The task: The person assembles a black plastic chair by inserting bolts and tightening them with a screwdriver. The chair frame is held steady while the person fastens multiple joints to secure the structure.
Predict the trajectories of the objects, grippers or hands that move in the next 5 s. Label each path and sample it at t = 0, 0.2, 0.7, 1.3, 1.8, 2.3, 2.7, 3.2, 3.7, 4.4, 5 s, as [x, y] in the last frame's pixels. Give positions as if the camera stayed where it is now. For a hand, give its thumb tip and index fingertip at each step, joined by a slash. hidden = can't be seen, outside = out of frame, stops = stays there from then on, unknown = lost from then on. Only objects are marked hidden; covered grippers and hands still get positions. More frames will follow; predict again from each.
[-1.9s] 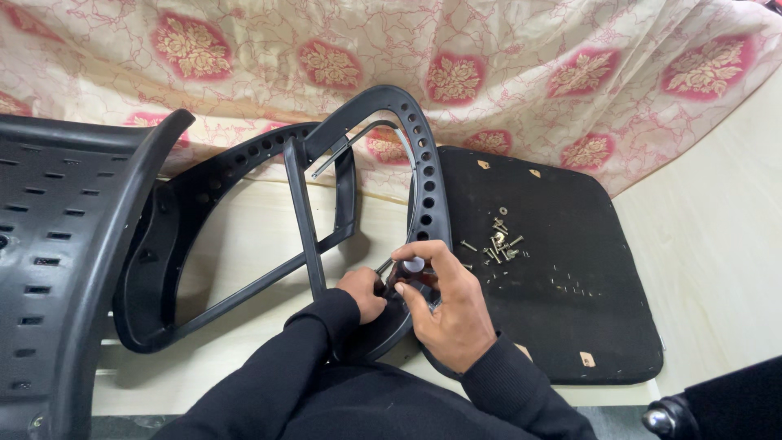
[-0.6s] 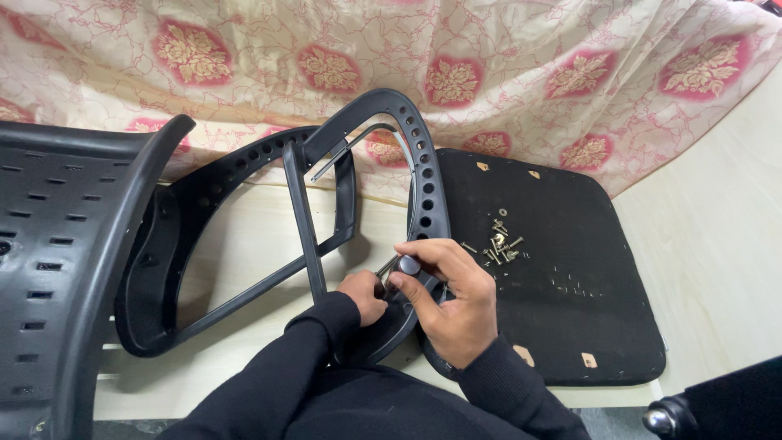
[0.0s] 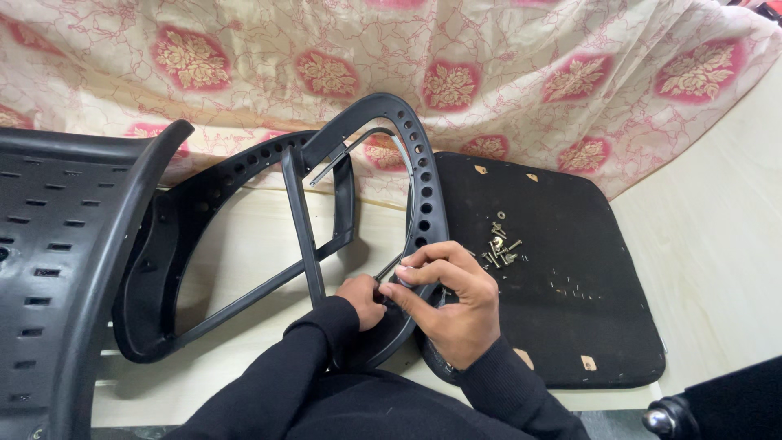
right hand: [388, 290]/[401, 275] [392, 284]/[397, 271] [383, 295]/[401, 278] [394, 285]/[390, 266] [386, 293]/[394, 267] [393, 290]/[401, 278] [389, 298]/[394, 277] [388, 293]/[397, 282] [400, 285]/[402, 268] [400, 285]/[396, 258] [387, 296]/[391, 275]

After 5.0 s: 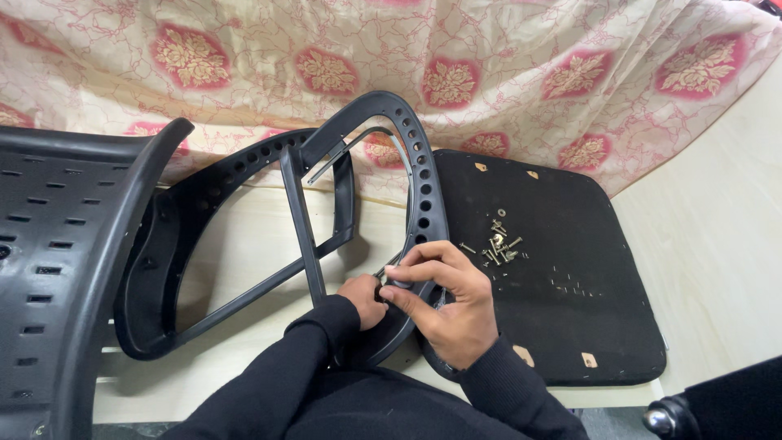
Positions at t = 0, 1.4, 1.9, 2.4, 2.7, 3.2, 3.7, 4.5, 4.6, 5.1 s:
right hand: [387, 294]/[391, 273] [402, 278]/[401, 265] [406, 277]/[411, 254] [400, 276]/[407, 266] [405, 273]/[401, 261] [407, 272]/[400, 250] [401, 276]/[403, 263] [408, 277]/[404, 262] [411, 273]/[403, 260] [402, 284]/[414, 269]

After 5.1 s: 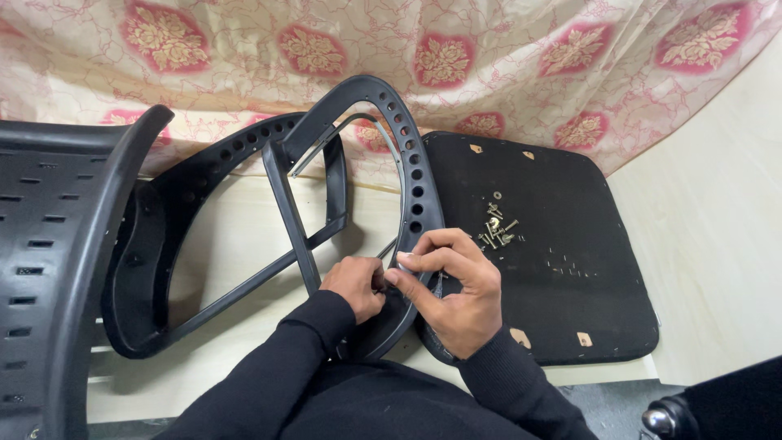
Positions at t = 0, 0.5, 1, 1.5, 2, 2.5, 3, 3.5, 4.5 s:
left hand: [380, 292]/[375, 287] [382, 300]/[376, 282] [381, 300]/[374, 286] [379, 303]/[370, 292] [378, 303]/[370, 291] [372, 306]/[371, 277] [366, 291]/[378, 280] [374, 286]/[381, 284] [374, 281]/[371, 273]
right hand: [392, 277]/[404, 261] [398, 268]/[394, 255] [393, 273]/[407, 264] [395, 270]/[398, 257] [399, 271]/[392, 257] [407, 273]/[416, 238] [408, 274]/[405, 257] [421, 266]/[410, 246] [410, 276]/[415, 254]

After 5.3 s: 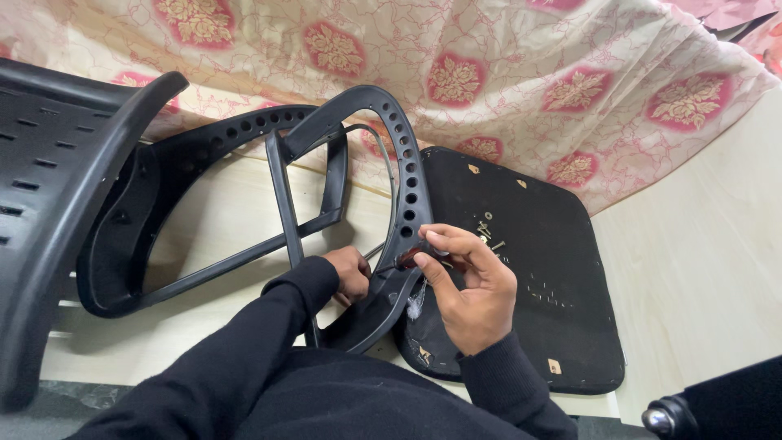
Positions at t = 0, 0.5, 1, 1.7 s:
screwdriver with dark red handle and silver cap: [411, 258] [417, 261] [452, 249] [481, 306]
right hand: [421, 260]/[429, 239] [425, 261]/[435, 240] [466, 219]/[468, 189] [366, 289]/[359, 273]

